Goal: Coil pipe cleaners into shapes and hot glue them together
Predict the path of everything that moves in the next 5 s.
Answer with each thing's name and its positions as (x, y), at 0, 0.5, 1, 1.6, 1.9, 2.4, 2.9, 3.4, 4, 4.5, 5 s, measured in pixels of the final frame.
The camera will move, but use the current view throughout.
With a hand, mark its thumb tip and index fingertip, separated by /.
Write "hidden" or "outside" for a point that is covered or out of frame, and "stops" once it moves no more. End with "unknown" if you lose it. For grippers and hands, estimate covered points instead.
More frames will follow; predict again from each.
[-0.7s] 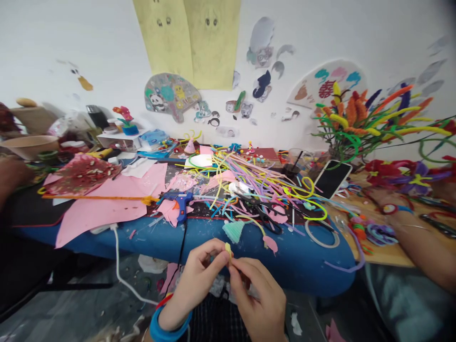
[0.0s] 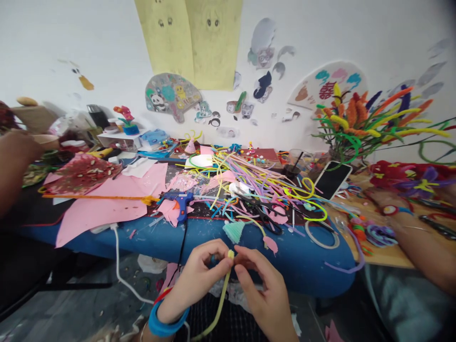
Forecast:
pale yellow pipe cleaner: (231, 256) (228, 245) (228, 249) (224, 284) (230, 267) (230, 273) (230, 266) (227, 250) (229, 254) (222, 287) (232, 263)
left hand: (232, 257)/(227, 267) (230, 245)/(227, 261) (232, 251)/(228, 265) (231, 276)/(226, 292) (226, 262)/(229, 265) (230, 266)/(232, 267) (232, 261)/(233, 264) (229, 248)/(227, 263) (236, 252)/(232, 262) (233, 279)/(228, 285) (227, 259)/(227, 273)
right hand: (239, 268)/(234, 253) (237, 263)/(232, 264) (239, 264)/(231, 269) (234, 279)/(226, 279) (235, 266)/(234, 281) (230, 270)/(235, 287) (233, 266)/(233, 284) (236, 266)/(231, 262) (240, 268)/(230, 268) (234, 282)/(227, 281) (235, 266)/(233, 276)

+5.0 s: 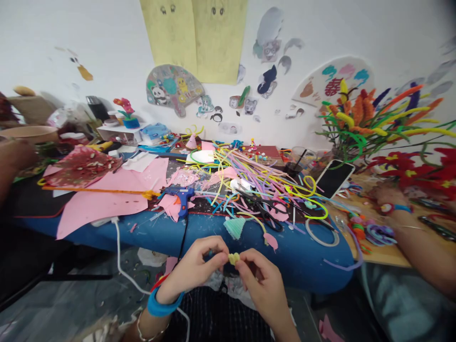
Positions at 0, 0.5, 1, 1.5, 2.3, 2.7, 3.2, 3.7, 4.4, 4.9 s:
left hand: (230, 254)/(228, 268) (236, 257)/(232, 263) (234, 246)/(233, 252) (231, 251)/(232, 250) (234, 262)/(236, 257) (237, 254)/(236, 258) (235, 253)/(235, 263) (235, 251)/(231, 262) (235, 247)/(231, 259) (230, 244)/(229, 274)
right hand: (237, 260)/(235, 271) (232, 263)/(234, 276) (235, 262)/(229, 260) (237, 267)/(230, 265) (243, 261)/(239, 268) (241, 261)/(234, 267) (234, 261)/(231, 269) (231, 266)/(229, 268) (238, 263)/(230, 264) (235, 269)/(232, 275)

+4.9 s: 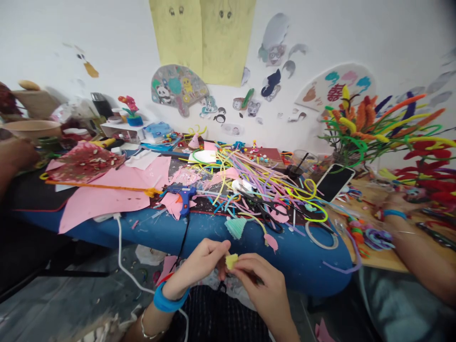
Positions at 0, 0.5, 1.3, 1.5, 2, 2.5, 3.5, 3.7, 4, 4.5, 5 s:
pale yellow pipe cleaner: (231, 260) (239, 257) (235, 252) (234, 253) (238, 251) (231, 246) (231, 267) (233, 265) (235, 259) (233, 259) (229, 270)
left hand: (233, 243)/(230, 272) (239, 254)/(239, 262) (234, 245)/(235, 254) (233, 246)/(234, 255) (237, 250)/(238, 256) (236, 245)/(235, 252) (237, 271)/(232, 271) (238, 263)/(233, 272) (234, 243)/(237, 259) (237, 253)/(236, 260) (234, 259)/(234, 262)
right hand: (236, 267)/(233, 274) (241, 260)/(236, 261) (240, 262)/(235, 257) (240, 261)/(234, 260) (241, 262)/(235, 264) (241, 268)/(233, 257) (247, 277)/(232, 265) (246, 271)/(234, 266) (242, 260)/(238, 266) (237, 258)/(235, 272) (234, 265)/(235, 278)

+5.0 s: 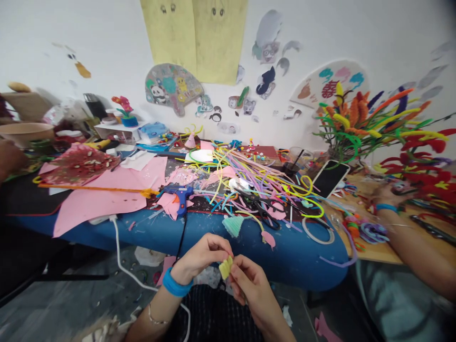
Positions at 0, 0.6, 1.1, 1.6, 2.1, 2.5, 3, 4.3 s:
pale yellow pipe cleaner: (226, 268) (226, 266) (225, 250) (225, 262) (221, 273) (220, 268) (227, 262) (227, 262)
left hand: (231, 257)/(231, 260) (227, 254)/(229, 259) (232, 245)/(228, 256) (234, 261)/(230, 268) (231, 263)/(226, 278) (230, 248)/(234, 276) (230, 255)/(229, 259) (228, 251)/(230, 256)
right hand: (231, 262)/(232, 275) (233, 262)/(233, 277) (230, 264)/(229, 260) (231, 271)/(226, 273) (232, 273)/(223, 271) (231, 266)/(227, 269) (234, 260)/(229, 263) (233, 258)/(229, 269)

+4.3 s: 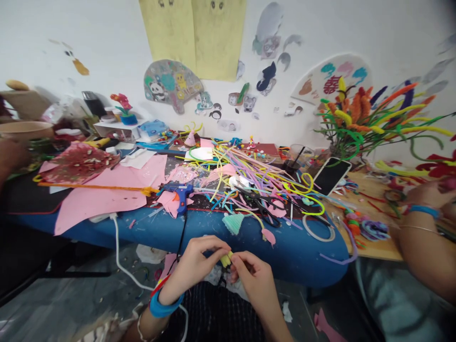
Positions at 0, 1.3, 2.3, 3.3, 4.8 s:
pale yellow pipe cleaner: (227, 259) (222, 254) (221, 262) (232, 252) (225, 275)
left hand: (227, 249)/(230, 254) (231, 253)/(225, 262) (228, 242)/(215, 272) (237, 252)/(237, 258) (229, 259)/(229, 266)
right hand: (233, 255)/(229, 266) (236, 263)/(226, 263) (232, 269)/(226, 272) (242, 258)/(238, 258) (234, 266)/(229, 274)

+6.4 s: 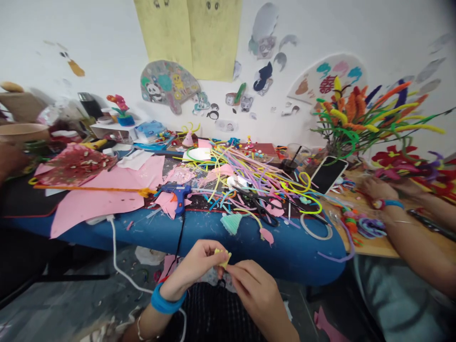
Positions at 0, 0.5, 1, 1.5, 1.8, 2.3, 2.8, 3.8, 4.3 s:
pale yellow pipe cleaner: (224, 256) (221, 272) (225, 263) (225, 257) (225, 263) (219, 273) (222, 259) (220, 241) (221, 230)
left hand: (232, 255)/(226, 263) (231, 273)/(224, 278) (225, 244)/(233, 266) (229, 253)/(228, 260) (229, 256)/(230, 262) (230, 260)/(227, 268) (229, 251)/(225, 257) (220, 232)/(219, 236) (221, 221)/(218, 224)
right hand: (234, 274)/(223, 272) (230, 281)/(225, 282) (235, 266)/(234, 274) (232, 263)/(225, 269) (233, 266)/(225, 273) (229, 271)/(227, 290) (228, 270)/(225, 269) (265, 230)/(263, 220) (270, 214)/(267, 208)

